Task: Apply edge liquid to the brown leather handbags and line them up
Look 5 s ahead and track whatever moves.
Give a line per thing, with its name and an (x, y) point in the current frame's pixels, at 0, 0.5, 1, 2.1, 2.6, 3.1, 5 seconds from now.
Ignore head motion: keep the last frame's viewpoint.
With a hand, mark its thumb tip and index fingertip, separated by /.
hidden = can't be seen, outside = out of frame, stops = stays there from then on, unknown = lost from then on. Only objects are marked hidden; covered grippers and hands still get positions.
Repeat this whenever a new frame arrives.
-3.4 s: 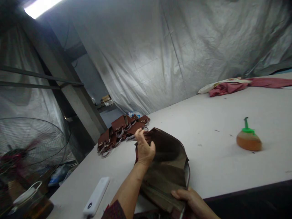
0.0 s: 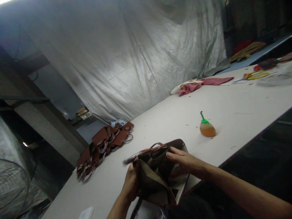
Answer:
brown leather handbag with olive lining: (160, 173) (166, 170) (150, 171) (159, 181) (159, 192) (156, 188) hidden
right hand: (165, 156)/(160, 152) (158, 165)/(155, 163) (167, 158)/(160, 154) (147, 151)/(146, 148) (138, 153)/(142, 154) (145, 156)/(143, 157) unknown

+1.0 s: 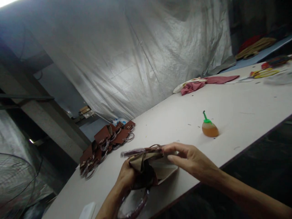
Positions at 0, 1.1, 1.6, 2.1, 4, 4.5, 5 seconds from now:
brown leather handbag with olive lining: (151, 170) (159, 180) (159, 191) (156, 187) hidden hidden hidden
squeeze bottle of amber liquid with green nozzle: (210, 129) (210, 129) (210, 129) (210, 129) (210, 129) (226, 113) (207, 154)
right hand: (168, 158)/(161, 154) (148, 150)/(147, 147) (139, 152)/(143, 153) (146, 155)/(144, 156) unknown

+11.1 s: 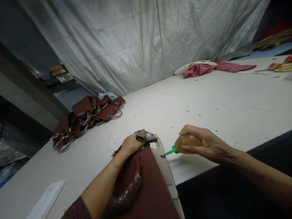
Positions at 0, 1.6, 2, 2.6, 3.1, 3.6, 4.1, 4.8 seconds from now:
brown leather handbag with olive lining: (145, 181) hidden hidden (134, 184) (134, 173) (133, 175) (133, 182) (133, 199)
squeeze bottle of amber liquid with green nozzle: (186, 145) (206, 172) (212, 183) (190, 167) (193, 160) (191, 157) (195, 164) (195, 166)
right hand: (182, 147)/(183, 142) (200, 177)/(201, 169) (206, 187)/(204, 176) (185, 169)/(183, 161) (185, 161)/(186, 154) (185, 157)/(188, 151) (190, 164)/(190, 157) (189, 165)/(189, 157)

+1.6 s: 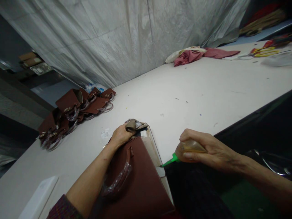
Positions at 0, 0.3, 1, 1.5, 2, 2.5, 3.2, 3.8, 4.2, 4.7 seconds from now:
brown leather handbag with olive lining: hidden hidden (122, 169) (122, 160) (122, 162) (121, 167) (121, 182) (128, 198) (128, 203) (129, 203)
squeeze bottle of amber liquid with green nozzle: (188, 151) (192, 159) (174, 148) (178, 142) (176, 140) (179, 145) (179, 147) (183, 150) (187, 162) (189, 162)
right hand: (183, 155)/(184, 149) (187, 163)/(186, 154) (170, 150)/(169, 144) (171, 144)/(172, 138) (171, 140)/(174, 134) (175, 146)/(176, 140) (174, 147)/(174, 140) (179, 151)/(179, 144) (181, 162)/(181, 153) (182, 161)/(182, 152)

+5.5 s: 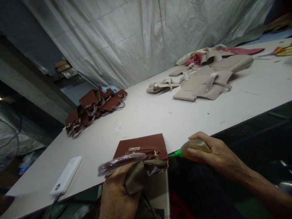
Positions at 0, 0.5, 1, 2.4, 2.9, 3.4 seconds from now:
brown leather handbag with olive lining: (141, 169) (143, 170) (143, 172) (144, 180) stops
squeeze bottle of amber liquid with green nozzle: (194, 151) (198, 160) (203, 166) hidden hidden hidden
left hand: (143, 172)/(146, 160) (145, 175)/(149, 163) (144, 176)/(149, 165) (145, 184)/(148, 173) (145, 184)/(147, 176) (145, 184)/(148, 177)
right hand: (190, 149)/(191, 146) (193, 161)/(195, 159) (196, 168)/(197, 164) unknown

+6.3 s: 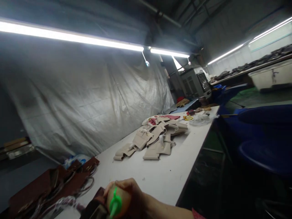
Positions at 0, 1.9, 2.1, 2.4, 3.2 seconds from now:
squeeze bottle of amber liquid with green nozzle: (118, 201) outside outside outside outside
right hand: (120, 181)/(105, 194) outside outside outside outside

